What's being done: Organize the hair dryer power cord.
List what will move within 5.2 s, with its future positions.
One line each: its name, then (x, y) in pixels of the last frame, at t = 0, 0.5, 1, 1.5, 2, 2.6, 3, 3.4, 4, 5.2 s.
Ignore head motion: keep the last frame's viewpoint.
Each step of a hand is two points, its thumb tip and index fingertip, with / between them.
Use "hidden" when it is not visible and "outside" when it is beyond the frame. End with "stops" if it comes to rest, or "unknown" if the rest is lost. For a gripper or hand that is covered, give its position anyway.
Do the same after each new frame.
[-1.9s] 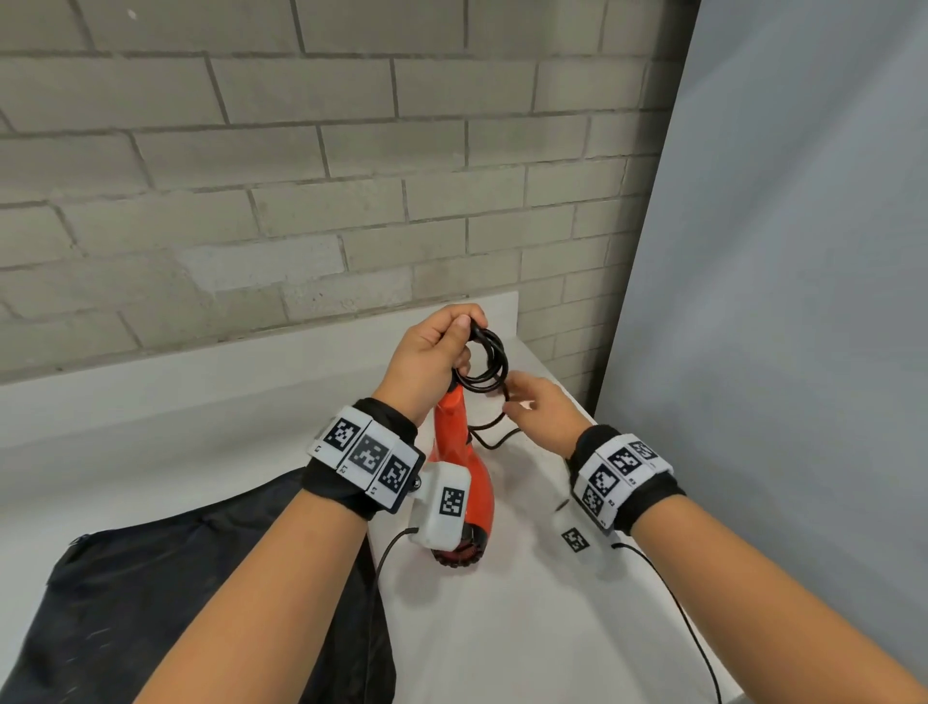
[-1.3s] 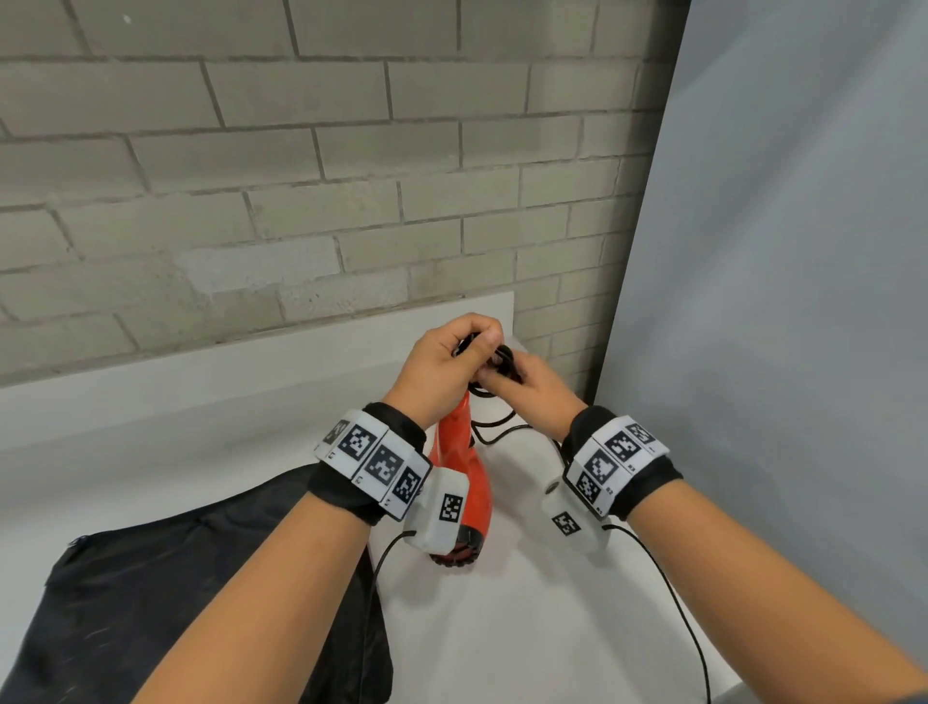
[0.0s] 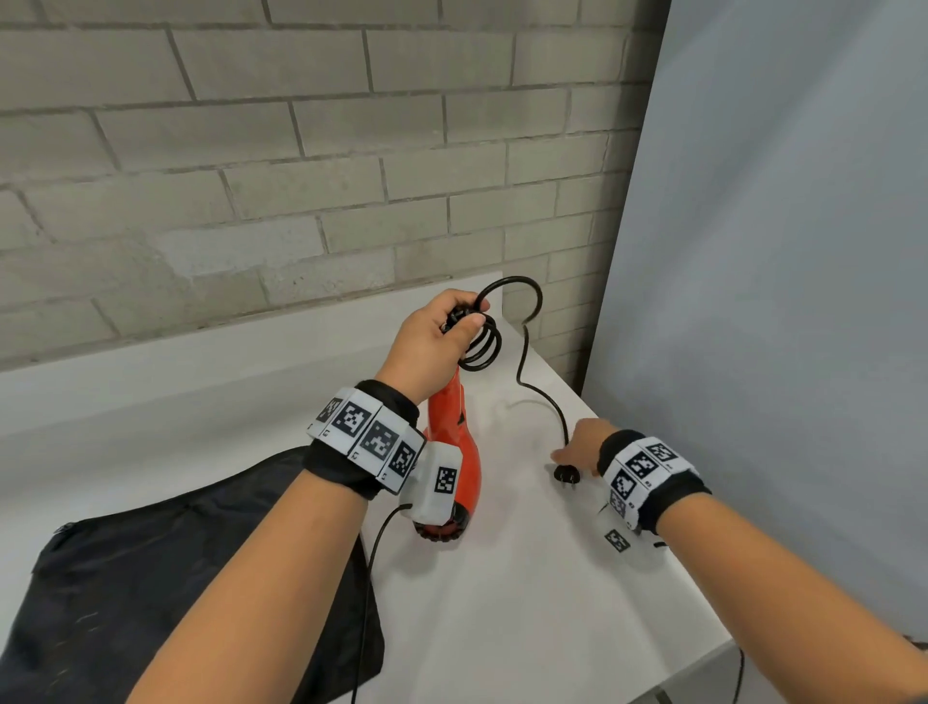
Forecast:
orange hair dryer: (458, 453) (458, 450) (459, 443) (473, 443) (456, 437) (457, 444) (464, 443) (462, 438) (464, 434) (457, 453)
left hand: (476, 310)/(490, 303) (468, 302)/(482, 296) (466, 307)/(483, 303) (454, 288)/(477, 284) (478, 289)/(498, 285) (438, 284)/(462, 286) (458, 287)/(484, 298) (462, 291)/(483, 287) (468, 292)/(488, 286) (459, 302)/(468, 296)
right hand: (550, 454)/(573, 450) (570, 422)/(568, 421) (496, 344)/(496, 323) (480, 324)/(492, 302) (483, 315)/(475, 271) (534, 385)/(533, 397) (524, 408)/(523, 388) (486, 353)/(474, 351) (486, 374)/(467, 353) (530, 327)/(547, 292)

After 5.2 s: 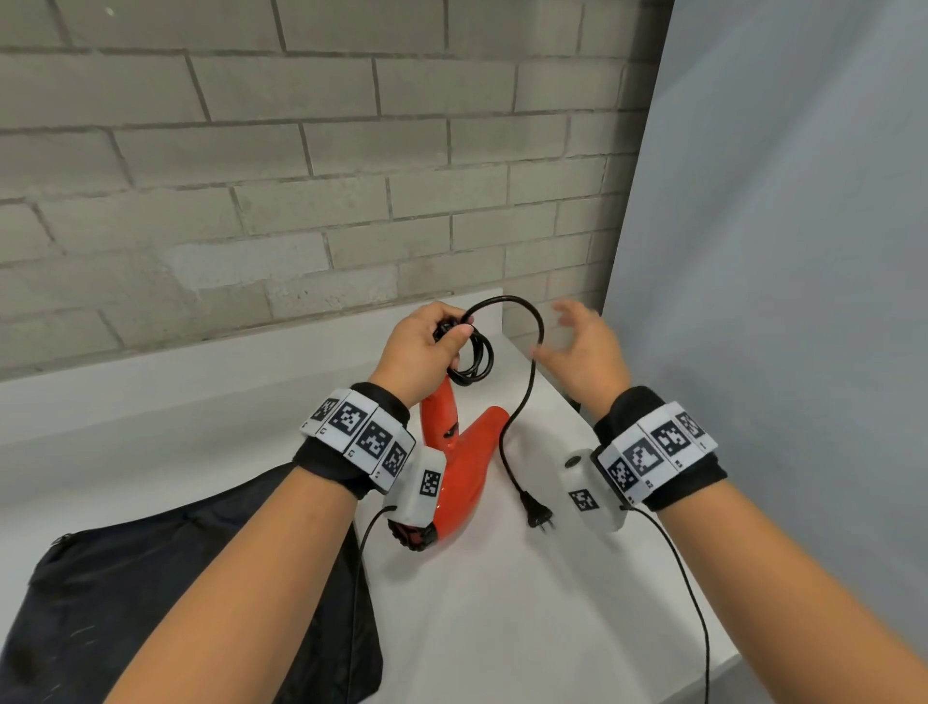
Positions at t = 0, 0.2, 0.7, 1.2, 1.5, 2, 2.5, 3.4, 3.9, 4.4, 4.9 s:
left hand: (463, 319)/(471, 313) (463, 320)/(471, 315) (468, 320)/(477, 315) (459, 311)/(474, 311) (467, 312)/(484, 317) (467, 312)/(483, 314) (440, 306)/(454, 286) (486, 326)/(492, 330) (482, 326)/(494, 321) (471, 324)/(478, 317) (474, 317)/(483, 312)
right hand: (531, 344)/(548, 310) (525, 455)/(543, 457) (548, 451)/(542, 444) (495, 351)/(496, 335) (482, 345)/(484, 338) (489, 386)/(483, 389) (497, 427)/(486, 390) (508, 344)/(500, 356) (520, 300)/(504, 296) (541, 484)/(558, 484) (547, 357)/(549, 358)

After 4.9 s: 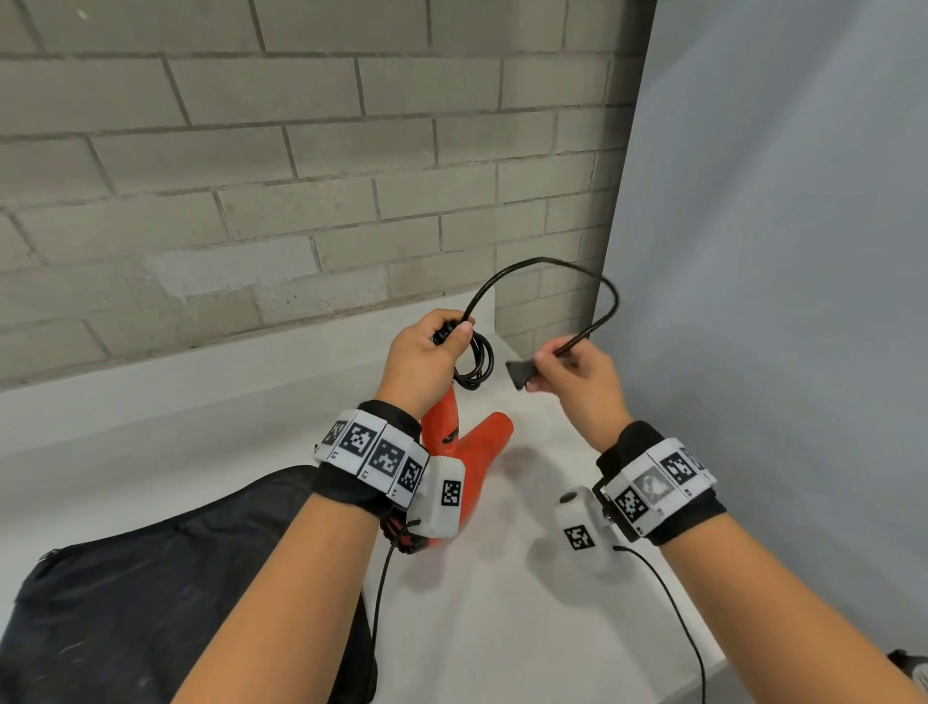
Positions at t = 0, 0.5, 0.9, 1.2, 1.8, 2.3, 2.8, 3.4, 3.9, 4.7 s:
black power cord with plug: (473, 359) (469, 358) (458, 356) (453, 360) (481, 360) (478, 359) (463, 362) (473, 362) (467, 358) (455, 356)
left hand: (462, 319)/(471, 313) (463, 317)/(473, 316) (454, 318)/(466, 319) (454, 322)/(466, 323) (476, 331)/(496, 315) (465, 320)/(486, 315) (452, 323)/(472, 331) (479, 339)/(486, 334) (471, 342)/(470, 305) (452, 326)/(454, 317)
right hand: (537, 357)/(539, 358) (478, 354)/(494, 363) (454, 364)/(474, 380) (448, 365)/(469, 375) (471, 367)/(469, 361) (493, 422)/(485, 392) (522, 421)/(517, 422) (519, 337)/(510, 356) (503, 311)/(486, 326) (556, 465)/(544, 479)

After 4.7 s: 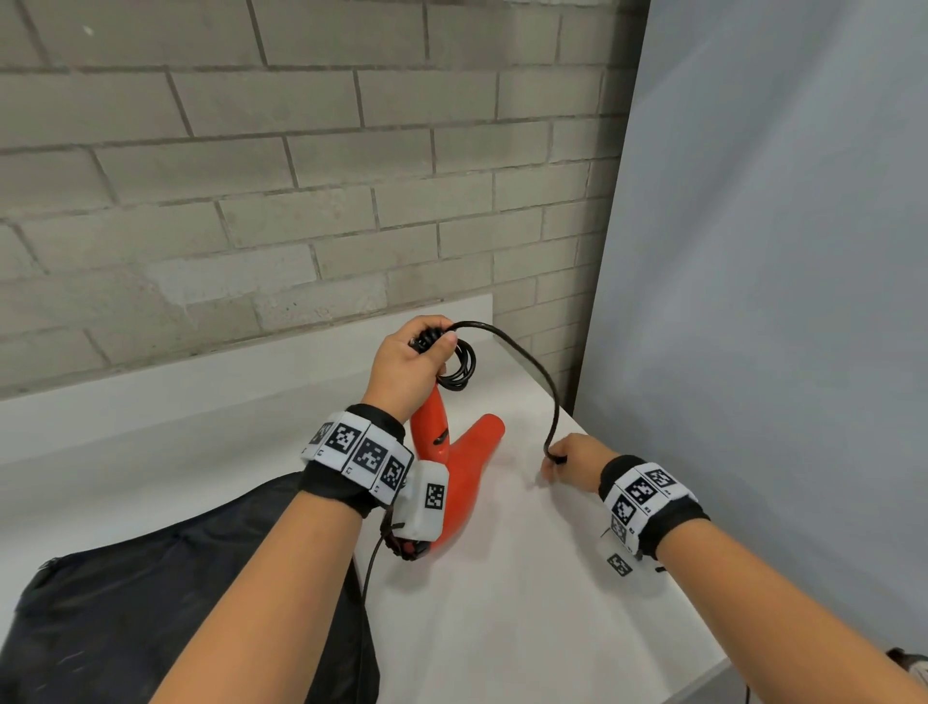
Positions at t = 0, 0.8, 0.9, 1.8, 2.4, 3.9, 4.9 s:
black power cord with plug: (454, 361) (470, 366) (481, 368) (489, 364) (485, 376) (457, 336) (465, 342)
left hand: (451, 332)/(453, 322) (464, 326)/(476, 329) (481, 333)/(490, 334) (480, 333)/(498, 324) (485, 345)/(496, 352) (449, 318)/(449, 314) (459, 309)/(463, 321)
right hand: (555, 469)/(543, 483) (469, 367)/(478, 363) (478, 368)/(487, 363) (499, 438)/(492, 422) (519, 416)/(509, 412) (538, 424)/(542, 435) (478, 336)/(474, 333)

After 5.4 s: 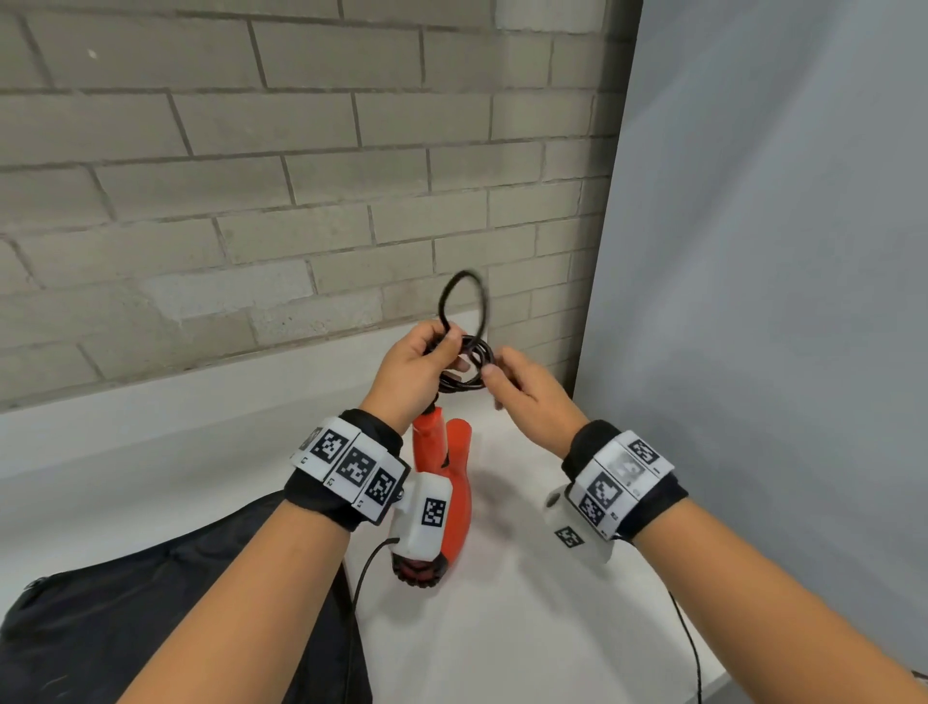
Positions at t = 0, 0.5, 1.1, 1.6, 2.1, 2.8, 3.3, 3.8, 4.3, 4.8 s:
black power cord with plug: (464, 361) (466, 368) (465, 378) (470, 392) (453, 363) (462, 363) (494, 360) (462, 375) (474, 377) (445, 357)
left hand: (457, 328)/(469, 333) (455, 332)/(474, 340) (472, 348)/(479, 337) (479, 364)/(490, 358) (437, 324)/(450, 327) (450, 323)/(469, 328) (483, 340)/(502, 332) (479, 347)/(481, 349) (485, 365)/(500, 333) (440, 326)/(449, 322)
right hand: (479, 364)/(474, 371) (513, 459)/(490, 455) (500, 363)/(492, 372) (493, 341)/(486, 336) (539, 423)/(528, 432) (478, 355)/(472, 353) (476, 367)/(463, 338) (544, 351)/(533, 366) (527, 281)/(515, 294) (540, 357)/(525, 358)

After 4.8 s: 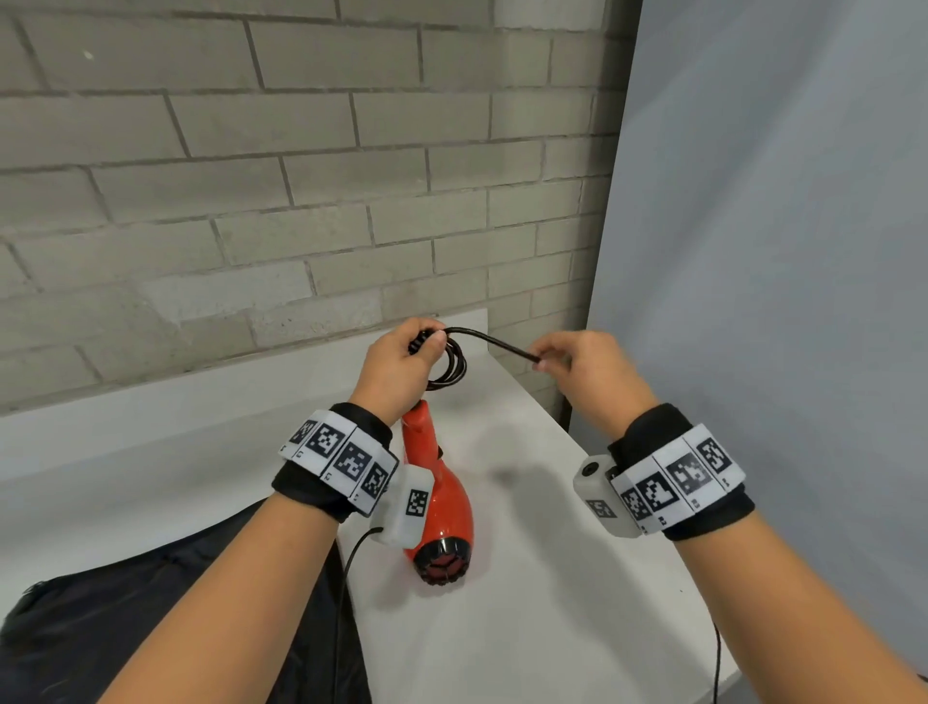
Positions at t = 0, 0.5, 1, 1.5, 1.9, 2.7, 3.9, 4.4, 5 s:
orange hair dryer: (442, 496) (439, 474) (455, 476) (450, 486) (446, 495) (454, 492) (449, 481) (451, 492) (449, 484)
black power cord with plug: (444, 359) (468, 360) (501, 363) (457, 372) (461, 372) (468, 360) (477, 361) (466, 374) (460, 364)
left hand: (439, 328)/(448, 324) (449, 327)/(466, 326) (492, 340)/(510, 349) (452, 330)/(469, 340) (476, 356)/(476, 344) (469, 335)/(473, 325) (499, 359)/(501, 334) (499, 359)/(494, 349) (471, 338)/(467, 335)
right hand: (540, 359)/(525, 359) (487, 330)/(486, 324) (500, 361)/(497, 329) (499, 382)/(488, 397) (509, 314)/(511, 318) (485, 377)/(487, 356) (477, 386)/(472, 348) (492, 365)/(486, 353) (481, 456)/(490, 414)

